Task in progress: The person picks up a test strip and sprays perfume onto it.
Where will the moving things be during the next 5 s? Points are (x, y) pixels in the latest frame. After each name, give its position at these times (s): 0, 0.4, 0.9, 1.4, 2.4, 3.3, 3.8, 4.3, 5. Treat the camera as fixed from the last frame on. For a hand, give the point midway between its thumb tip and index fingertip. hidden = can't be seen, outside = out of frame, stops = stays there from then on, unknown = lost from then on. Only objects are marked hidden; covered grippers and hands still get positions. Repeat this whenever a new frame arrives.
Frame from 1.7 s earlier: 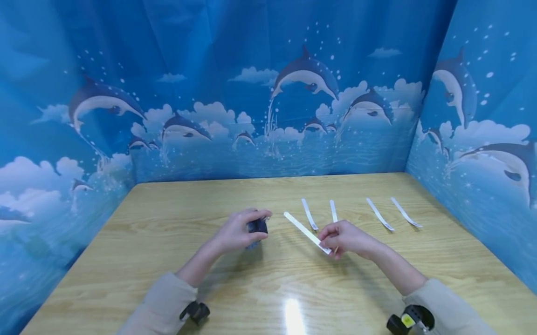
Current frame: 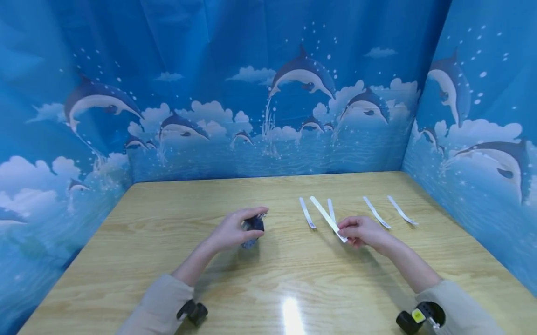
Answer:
white paper test strip: (328, 219) (338, 215) (347, 209) (354, 212) (353, 213) (351, 215) (347, 209) stops
right hand: (338, 233) (346, 227) (355, 223) (359, 226) (359, 227) (360, 224) (347, 223) (339, 227) (334, 225)

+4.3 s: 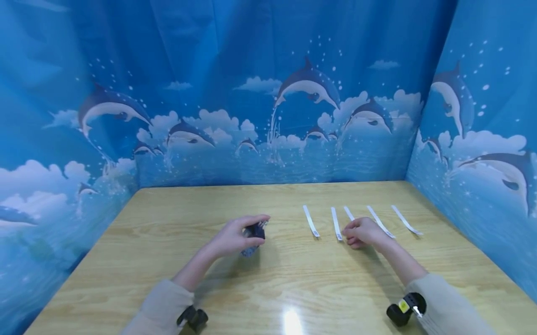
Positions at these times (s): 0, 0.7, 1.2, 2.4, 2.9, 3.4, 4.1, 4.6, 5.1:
white paper test strip: (336, 224) (336, 223) (336, 222) (331, 219) (324, 221) (310, 224) (301, 232) (298, 235) (296, 235)
right hand: (343, 234) (339, 233) (338, 234) (340, 231) (334, 235) (322, 239) (312, 245) (309, 248) (309, 247)

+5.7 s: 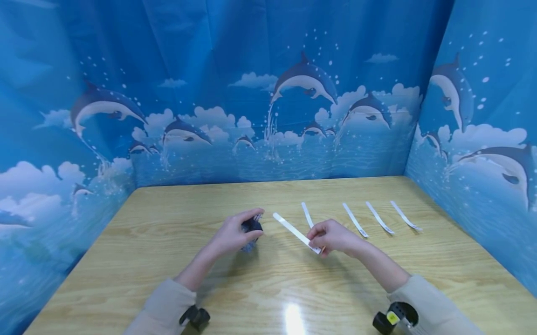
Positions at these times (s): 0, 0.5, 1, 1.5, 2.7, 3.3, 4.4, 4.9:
white paper test strip: (296, 233) (297, 232) (297, 232) (298, 232) (301, 230) (314, 220) (334, 216) (333, 220)
right hand: (309, 245) (309, 244) (308, 244) (309, 244) (312, 241) (323, 233) (340, 227) (339, 231)

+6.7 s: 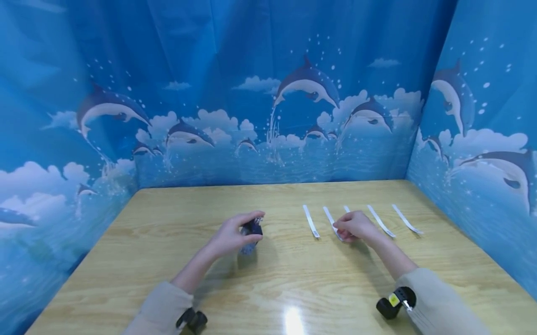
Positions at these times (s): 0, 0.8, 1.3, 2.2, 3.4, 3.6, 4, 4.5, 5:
white paper test strip: (310, 221) (310, 221) (310, 221) (310, 220) (313, 217) (313, 216) (312, 219) (304, 227) (294, 233)
right hand: (334, 227) (321, 229) (317, 231) (314, 232) (320, 231) (320, 231) (318, 233) (312, 242) (304, 248)

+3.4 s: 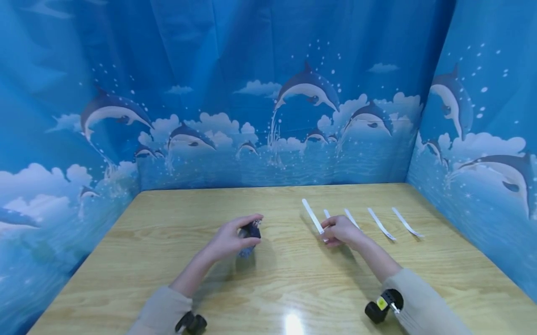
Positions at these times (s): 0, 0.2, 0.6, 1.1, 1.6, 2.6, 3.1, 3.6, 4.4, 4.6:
white paper test strip: (314, 219) (314, 218) (312, 221) (304, 229) (295, 235) stops
right hand: (320, 233) (320, 233) (318, 236) (312, 245) (305, 250) stops

